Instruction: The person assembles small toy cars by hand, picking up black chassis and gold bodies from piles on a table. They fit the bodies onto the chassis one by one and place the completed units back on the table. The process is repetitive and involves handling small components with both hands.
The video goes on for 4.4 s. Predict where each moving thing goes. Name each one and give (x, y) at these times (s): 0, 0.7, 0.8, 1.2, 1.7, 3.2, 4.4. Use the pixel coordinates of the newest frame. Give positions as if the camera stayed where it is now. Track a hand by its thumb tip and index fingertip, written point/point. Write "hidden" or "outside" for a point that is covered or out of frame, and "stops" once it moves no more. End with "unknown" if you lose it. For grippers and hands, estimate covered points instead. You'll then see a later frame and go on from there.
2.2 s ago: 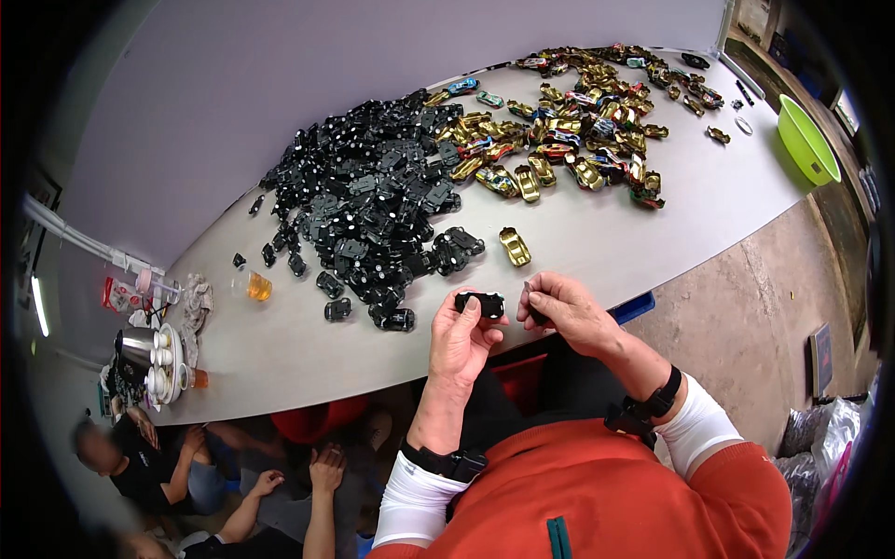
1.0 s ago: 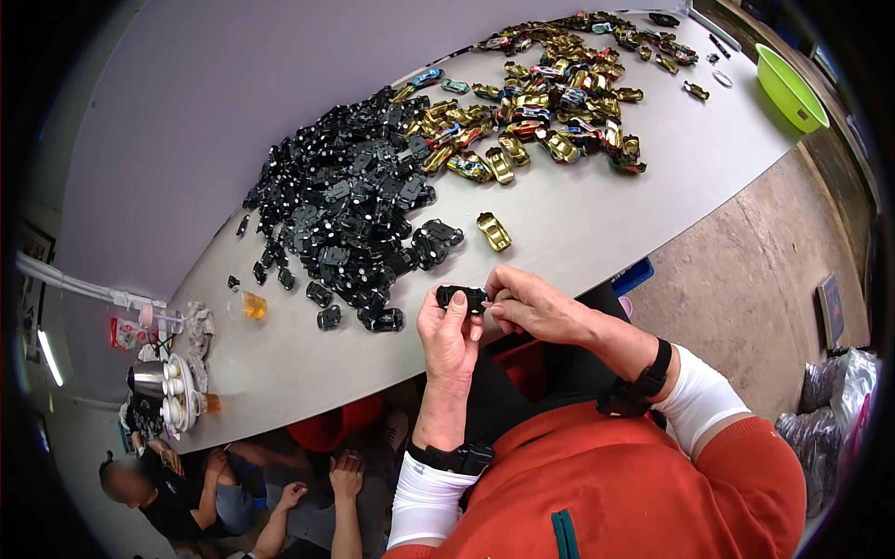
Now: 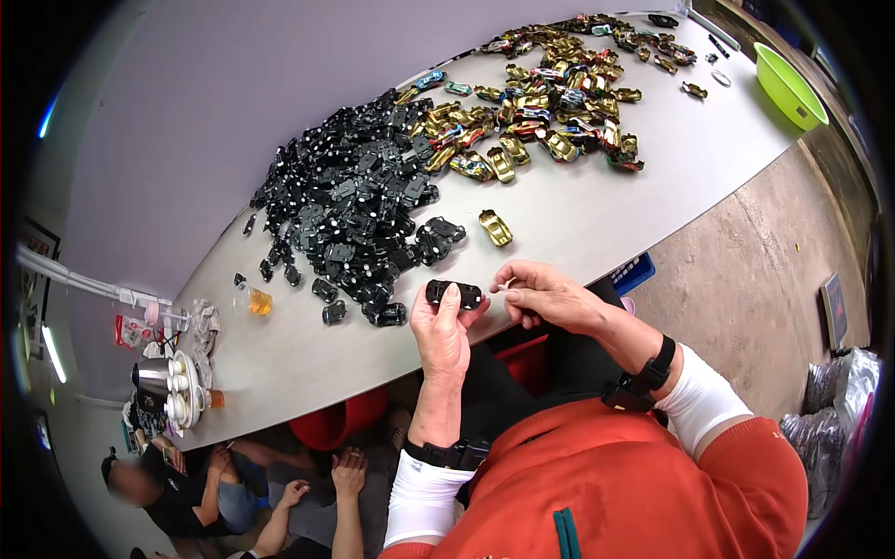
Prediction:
toy car with black underside: (453, 295) (475, 315) (476, 317) (481, 313) (482, 314) hidden hidden
black car chassis: (387, 314) (387, 314) (387, 314) (387, 314) (387, 314) (408, 288) (405, 300)
gold car body: (495, 228) (495, 228) (495, 228) (495, 228) (495, 228) (495, 228) (512, 215)
left hand: (458, 285)/(456, 286) (480, 314)/(485, 307) (481, 317)/(486, 310) (485, 311)/(488, 308) (486, 311)/(490, 309) (415, 307)/(408, 290) (415, 311)/(412, 291)
right hand: (508, 294)/(498, 296) (504, 308)/(498, 316) (504, 313)/(502, 317) (506, 307)/(503, 310) (502, 304)/(500, 309) (436, 298)/(445, 282) (525, 219)/(526, 215)

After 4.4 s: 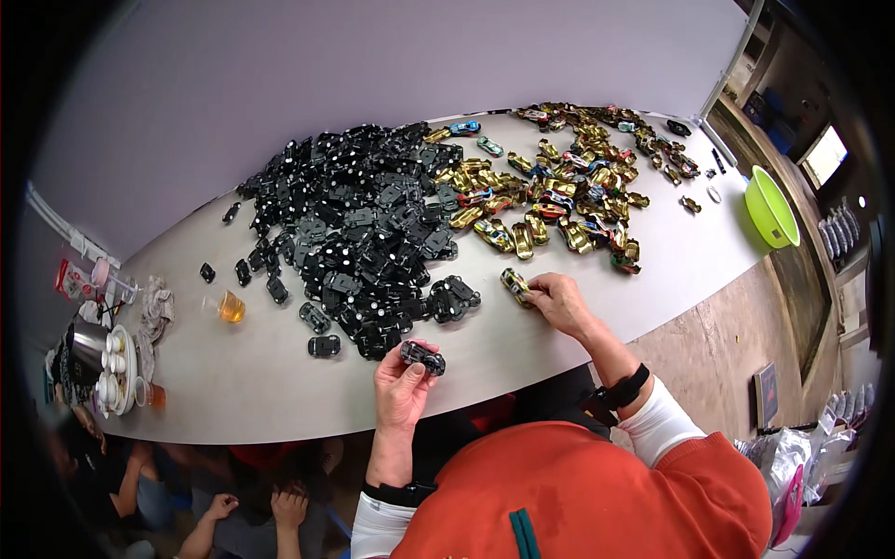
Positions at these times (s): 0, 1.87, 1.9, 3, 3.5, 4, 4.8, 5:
small black-handled tool: hidden (517, 332) (517, 334) (518, 352) (520, 349) hidden hidden hidden
black car chassis: (422, 358) (466, 338) (466, 338) (488, 337) (492, 343) (464, 335) stops
gold car body: (517, 288) (491, 336) (491, 337) (488, 336) (488, 343) hidden hidden hidden
left hand: (419, 365)/(417, 344) (454, 346)/(449, 319) (454, 346)/(450, 320) (477, 354)/(472, 324) (487, 360)/(479, 333) (449, 323)/(445, 324) (453, 321)/(442, 322) (457, 324)/(446, 325)
right hand: (526, 294)/(527, 290) (492, 340)/(490, 328) (492, 340)/(490, 329) (490, 346)/(480, 319) (495, 350)/(478, 330) (496, 331)/(492, 325) (488, 341)/(476, 336) (484, 346)/(486, 345)

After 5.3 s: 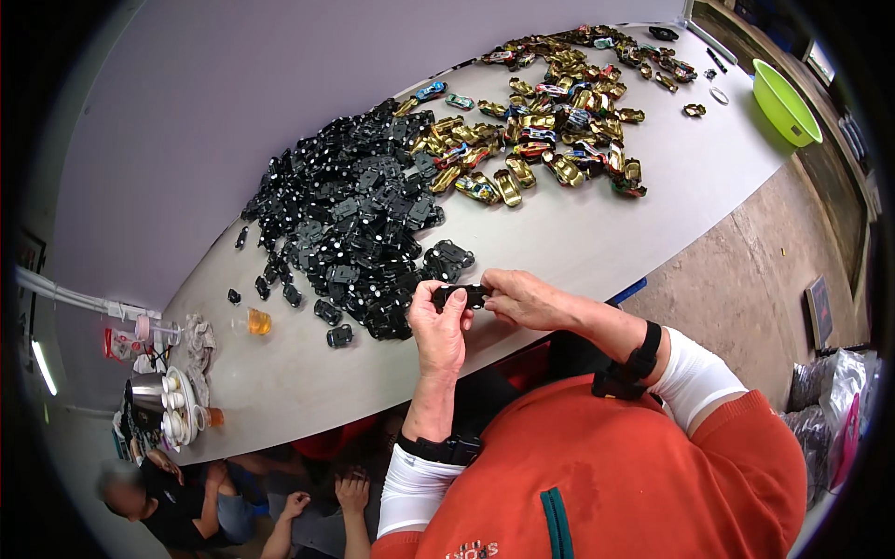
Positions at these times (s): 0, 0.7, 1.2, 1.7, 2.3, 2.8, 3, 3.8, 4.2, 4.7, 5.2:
small black-handled tool: hidden hidden hidden hidden hidden hidden hidden (526, 258) (512, 289) (526, 278) (540, 267)
black car chassis: (460, 298) (443, 308) (464, 316) (472, 320) (480, 322) (515, 363) hidden hidden hidden hidden hidden
black car chassis: hidden hidden hidden hidden hidden (453, 258) (453, 256) (491, 250) (475, 280) (457, 298) (468, 278)
gold car body with red and yellow paint: (520, 172) (520, 172) (520, 172) (520, 172) (520, 172) (520, 172) (520, 172) (520, 172) (520, 172) (527, 161) (491, 254)
left hand: (462, 288)/(450, 290) (449, 301)/(438, 289) (467, 313)/(470, 304) (475, 317)/(478, 311) (478, 316)/(483, 309) (522, 361)/(517, 352) (534, 369)/(525, 344) (473, 264)/(476, 249) (462, 282)/(462, 262) (443, 300)/(445, 289) (457, 279)/(457, 260)
right hand: (487, 301)/(493, 298) (504, 285)/(499, 296) (488, 305)/(483, 309) (487, 313)/(486, 304) (496, 314)/(498, 314) (520, 254)/(526, 237) (476, 265)/(473, 248) (499, 236)/(488, 250) (485, 268)/(483, 285) (536, 173)/(535, 172) (518, 246)/(516, 250)

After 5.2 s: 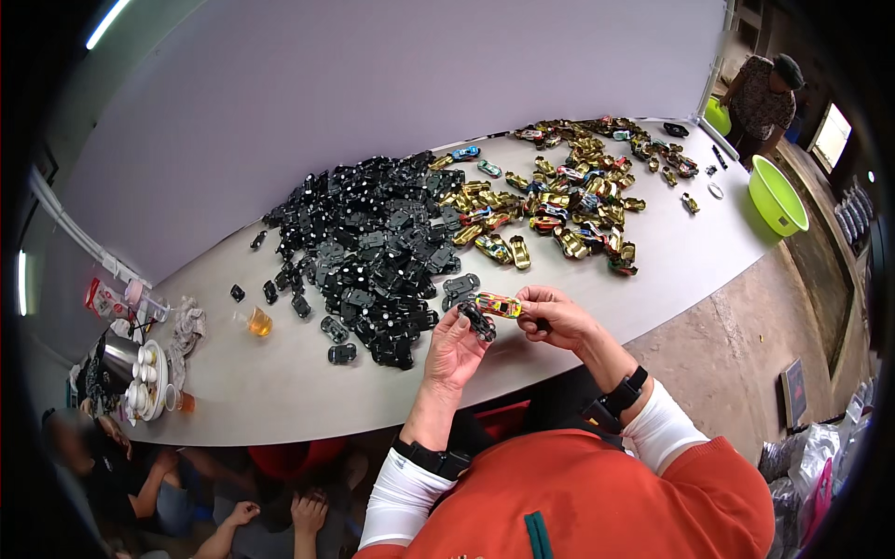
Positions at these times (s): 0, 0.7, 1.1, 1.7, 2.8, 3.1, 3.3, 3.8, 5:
small black-handled tool: (538, 323) (538, 313) (538, 307) (527, 331) hidden hidden (513, 338) hidden hidden
gold car body with red and yellow paint: (499, 305) (499, 293) (518, 298) (504, 318) (494, 332) (483, 339) (493, 337) (480, 332) hidden
left hand: (468, 321)/(469, 305) (480, 307)/(481, 291) (465, 312)/(471, 297) (478, 323)/(475, 302) (500, 341)/(493, 319) (460, 320)/(461, 328) (470, 320)/(467, 329) (455, 314)/(453, 326) (481, 327)/(479, 315)
right hand: (522, 302)/(520, 306) (515, 302)/(515, 286) (517, 315)/(515, 300) (506, 336)/(506, 321) (505, 349)/(489, 319) (499, 344)/(493, 333) (493, 346)/(493, 342) (500, 339)/(499, 333) (504, 335)/(501, 340)

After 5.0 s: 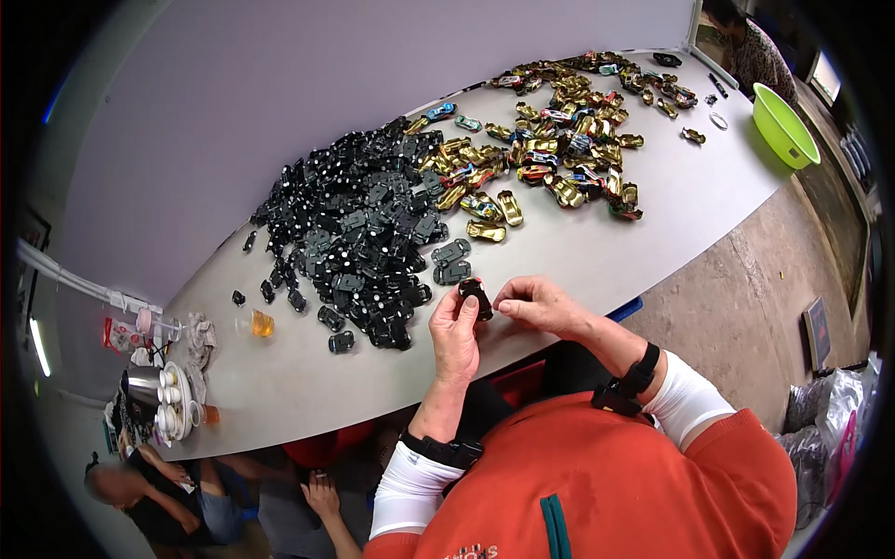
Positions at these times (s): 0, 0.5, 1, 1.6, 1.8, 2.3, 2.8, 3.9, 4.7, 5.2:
black car chassis: (475, 300) (487, 312) (484, 311) (488, 315) (487, 320) hidden hidden hidden hidden hidden
black car chassis: (452, 273) (452, 273) (452, 273) (452, 273) (452, 273) (451, 273) (454, 303) (429, 318) (440, 330) (443, 330)
gold car body with green paint: (487, 232) (487, 232) (487, 232) (487, 232) (487, 232) (487, 232) (487, 232) (487, 232) (480, 277) (476, 275)
left hand: (476, 297)/(472, 283) (493, 315)/(495, 305) (487, 312)/(491, 303) (491, 314)/(496, 305) (489, 324)/(495, 316) (511, 374)/(503, 356) (447, 307)/(449, 284) (436, 318)/(428, 299) (437, 327)/(431, 312) (437, 328)/(432, 305)
right hand: (501, 302)/(499, 307) (504, 304)/(506, 298) (509, 303)/(504, 310) (508, 306)/(509, 305) (509, 302)/(510, 307) (468, 283)/(467, 260) (472, 293)/(476, 304) (484, 269)/(491, 262) (498, 272)/(501, 259) (499, 278)/(483, 266)

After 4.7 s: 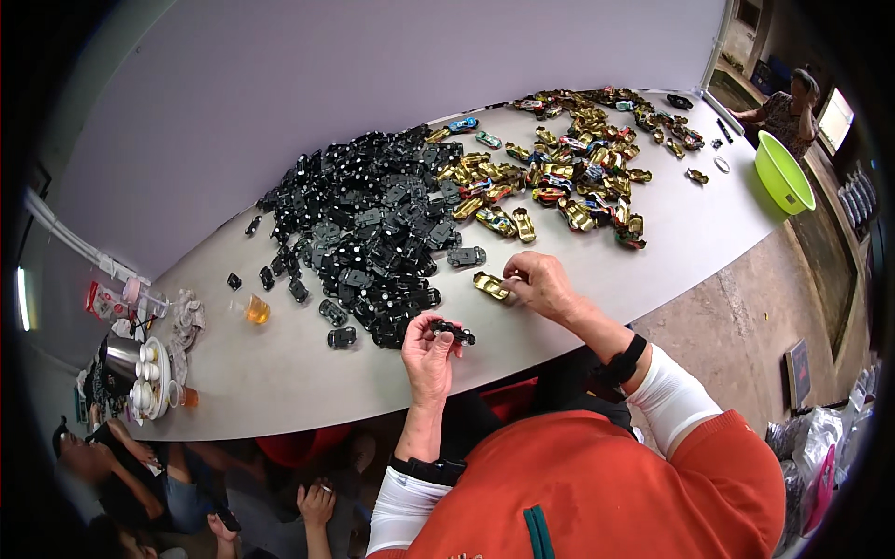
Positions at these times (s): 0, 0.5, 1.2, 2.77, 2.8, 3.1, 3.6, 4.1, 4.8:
black car chassis: (450, 333) (453, 333) (448, 333) (461, 334) (461, 334) (474, 340) (459, 330) (454, 318) (464, 317)
gold car body with green paint: (491, 286) (486, 285) (492, 289) (465, 330) (465, 330) (479, 335) hidden hidden hidden
left hand: (445, 330)/(439, 315) (446, 331)/(441, 308) (442, 335)/(439, 310) (470, 344)/(459, 321) (472, 345)/(461, 322) (487, 346)/(480, 322) (452, 319)/(445, 317) (453, 310)/(443, 309) (465, 308)/(454, 308)
right hand: (507, 284)/(512, 272) (507, 291)/(492, 278) (499, 286)/(501, 276) (483, 346)/(458, 315) (485, 345)/(458, 315) (492, 349)/(466, 312) (489, 332)/(490, 335) (496, 310)/(488, 315) (488, 320)/(487, 324)

